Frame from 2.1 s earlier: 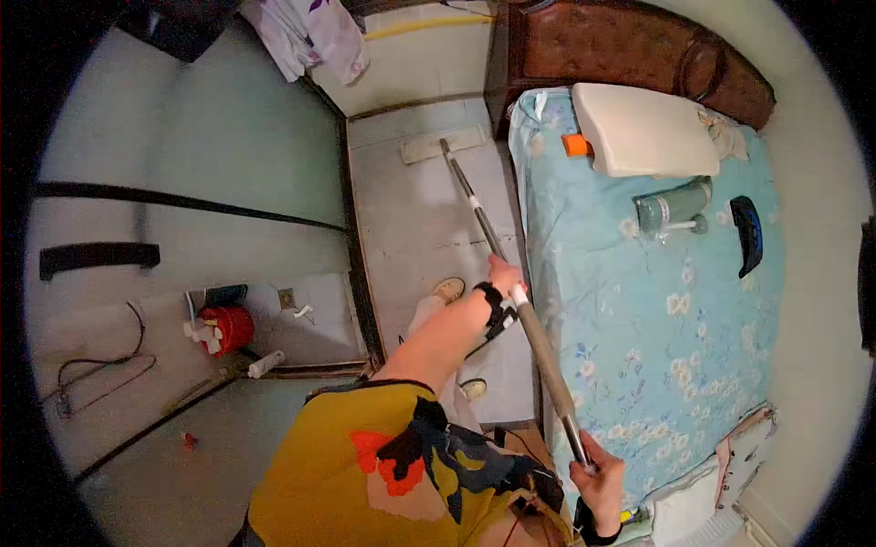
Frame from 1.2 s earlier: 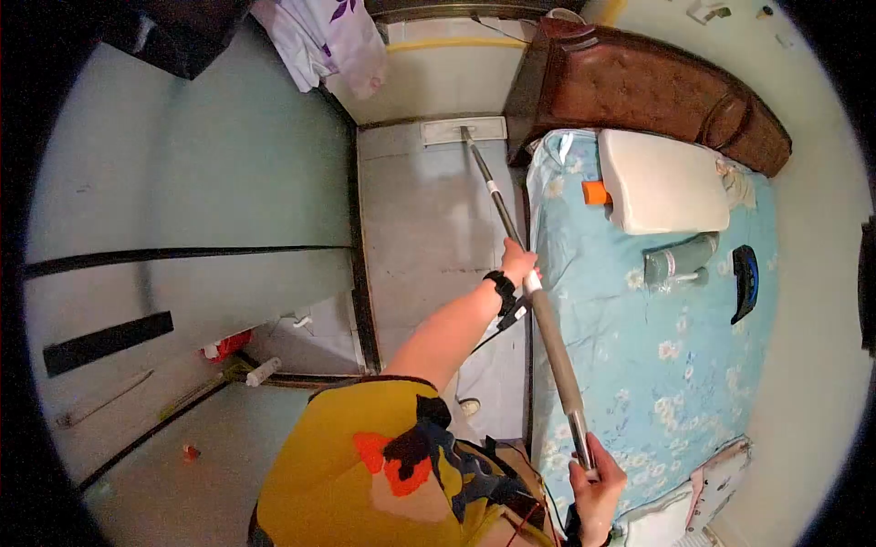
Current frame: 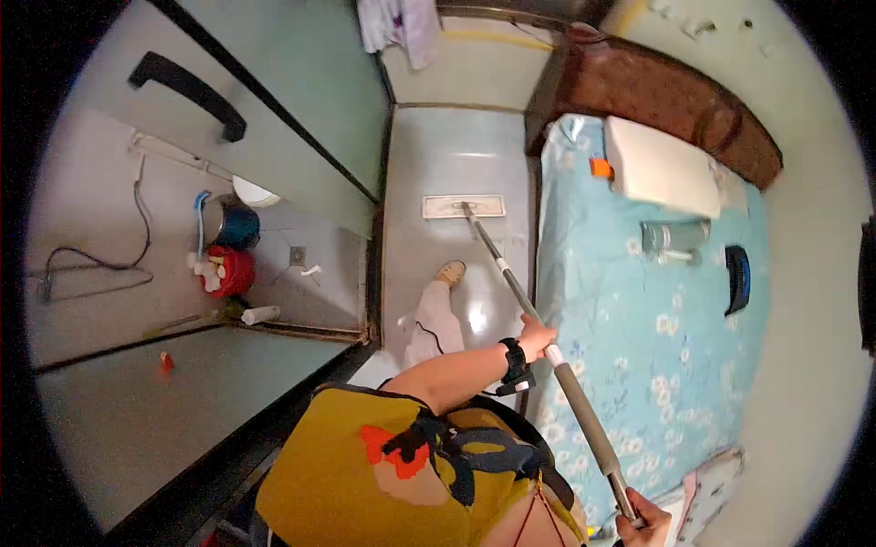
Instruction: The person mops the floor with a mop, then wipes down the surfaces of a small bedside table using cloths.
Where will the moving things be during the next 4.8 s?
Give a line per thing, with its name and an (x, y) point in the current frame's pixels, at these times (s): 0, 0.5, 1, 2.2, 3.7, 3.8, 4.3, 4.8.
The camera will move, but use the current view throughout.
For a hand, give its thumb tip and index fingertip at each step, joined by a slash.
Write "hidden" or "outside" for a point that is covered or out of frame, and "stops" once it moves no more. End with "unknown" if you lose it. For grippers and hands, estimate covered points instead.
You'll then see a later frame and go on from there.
flat mop with long handle: (538, 328) (475, 148) (452, 138) (494, 225) (550, 247) (549, 202) (553, 242) (554, 421)
left hand: (551, 326)/(528, 312) (491, 161)/(481, 161) (476, 157)/(473, 158) (518, 224)/(511, 228) (556, 249)/(549, 253) (553, 216)/(546, 219) (551, 240)/(552, 241) (553, 392)/(548, 390)
right hand: (619, 516)/(632, 491) (566, 268)/(570, 245) (532, 238)/(527, 198) (622, 403)/(626, 373) (704, 434)/(710, 433) (691, 364)/(692, 367) (647, 408)/(647, 408) outside

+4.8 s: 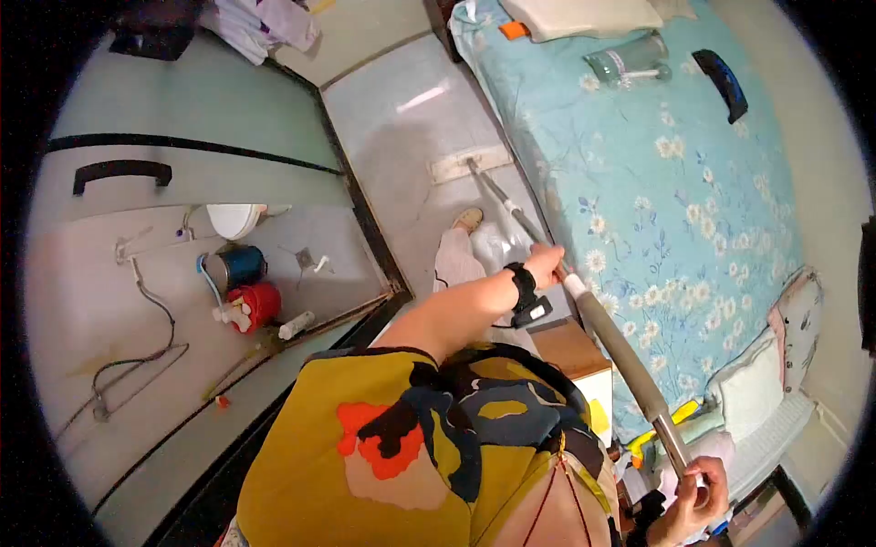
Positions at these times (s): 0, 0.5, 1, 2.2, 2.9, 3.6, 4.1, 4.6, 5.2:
flat mop with long handle: (557, 265) (540, 251) (407, 121) (540, 222) (543, 309) (575, 400) (561, 349) (485, 295) (559, 251)
left hand: (560, 246)/(555, 248) (551, 237)/(550, 240) (420, 131)/(419, 135) (533, 202)/(533, 211) (532, 283)/(533, 283) (572, 370)/(567, 368) (558, 325)/(555, 326) (493, 271)/(491, 277) (569, 232)/(565, 235)
right hand: (691, 465)/(691, 471) (706, 485)/(709, 480) (505, 211)/(516, 176) (670, 440)/(666, 434) (631, 525)/(618, 524) outside outside outside outside

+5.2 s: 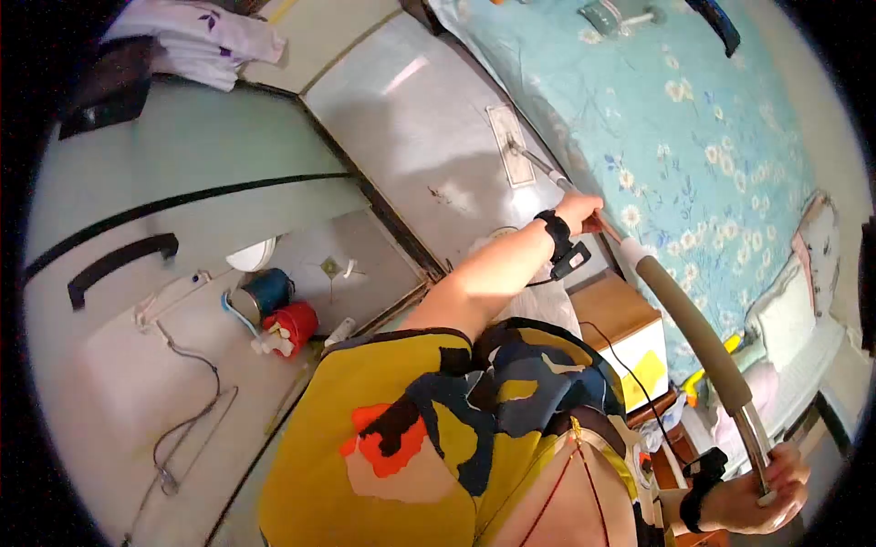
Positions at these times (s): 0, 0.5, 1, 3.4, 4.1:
flat mop with long handle: (606, 228) (542, 249) (500, 123) (358, 99) (425, 236)
left hand: (601, 199)/(598, 202) (530, 219)/(525, 225) (507, 113)/(510, 119) (387, 84)/(392, 89) (425, 209)/(434, 208)
right hand: (790, 487)/(774, 487) (780, 446)/(780, 432) (851, 275)/(828, 288) unknown

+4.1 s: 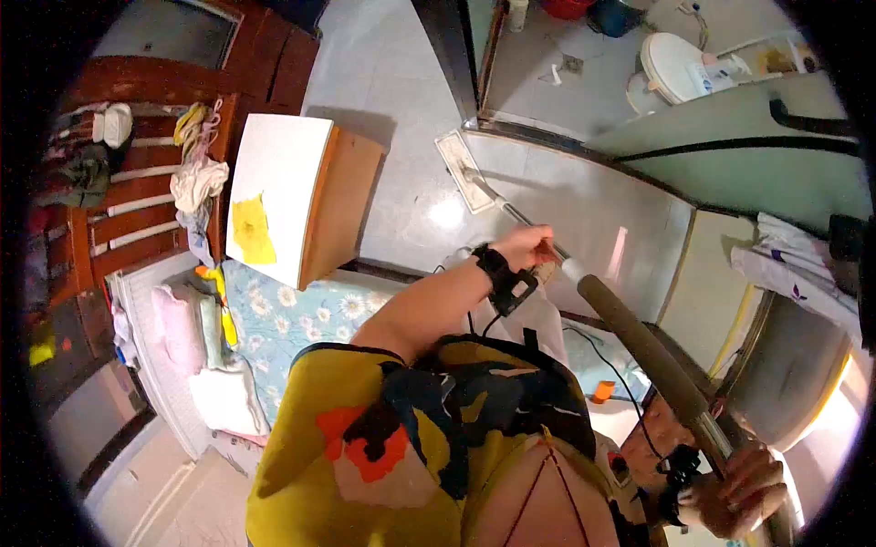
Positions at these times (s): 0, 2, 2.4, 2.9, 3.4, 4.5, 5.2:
flat mop with long handle: (556, 253) (385, 176) (345, 152) (334, 123) (371, 99) outside (270, 36)
left hand: (554, 230)/(548, 237) (449, 164)/(443, 174) (425, 163)/(420, 162) (424, 137)/(416, 145) (439, 115)/(432, 126) (397, 18)/(399, 15) (341, 44)/(343, 48)
right hand: (759, 493)/(740, 492) (581, 543)/(606, 504) outside unknown

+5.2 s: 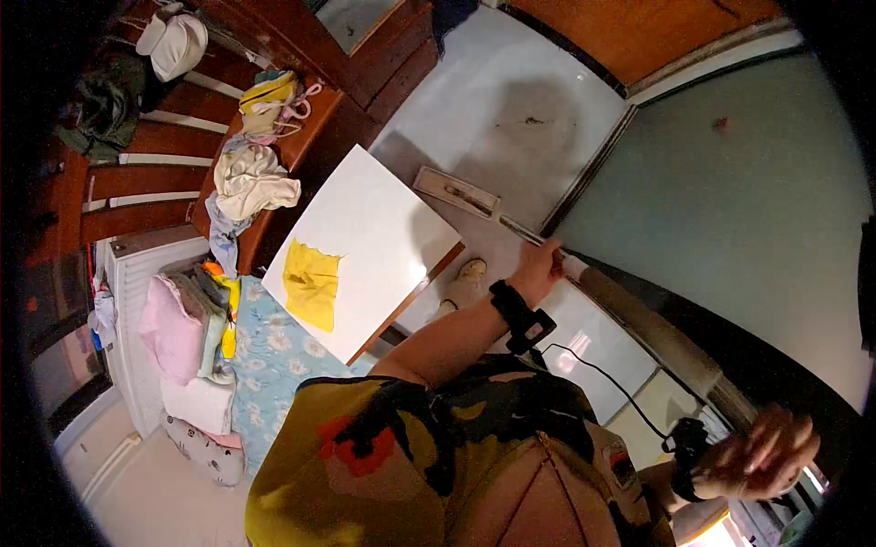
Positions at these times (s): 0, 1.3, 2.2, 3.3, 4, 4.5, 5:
flat mop with long handle: (558, 257) (550, 231) (591, 142) (591, 186) (629, 121) (587, 26) (611, 68)
left hand: (558, 237)/(558, 245) (548, 227)/(546, 221) (584, 155)/(585, 146) (591, 197)/(589, 191) (622, 140)/(619, 136) (600, 60)/(600, 59) (371, 113)/(374, 108)
right hand: (786, 453)/(787, 435) (744, 418)/(741, 427) (797, 238)/(789, 263) (839, 261)/(828, 290) (811, 186)/(802, 198) unknown

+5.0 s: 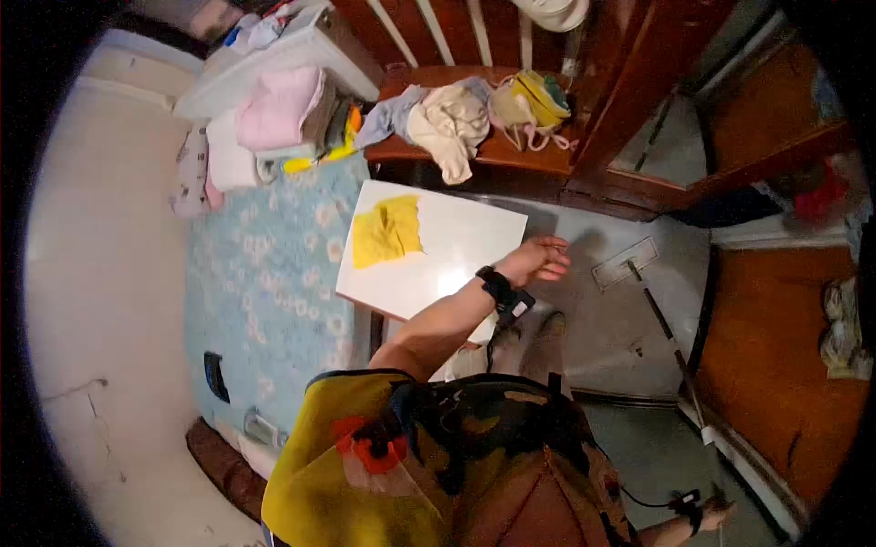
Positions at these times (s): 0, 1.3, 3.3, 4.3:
flat mop with long handle: (688, 387) (650, 365) hidden hidden
yellow cleaning cloth: (386, 230) (371, 248) (319, 351) (363, 371)
left hand: (558, 249)/(564, 243) (382, 258)/(382, 252) (327, 367)/(297, 367) (365, 374)/(359, 369)
right hand: (730, 503)/(730, 500) (696, 412)/(685, 417) (312, 355)/(314, 352) (352, 382)/(363, 374)

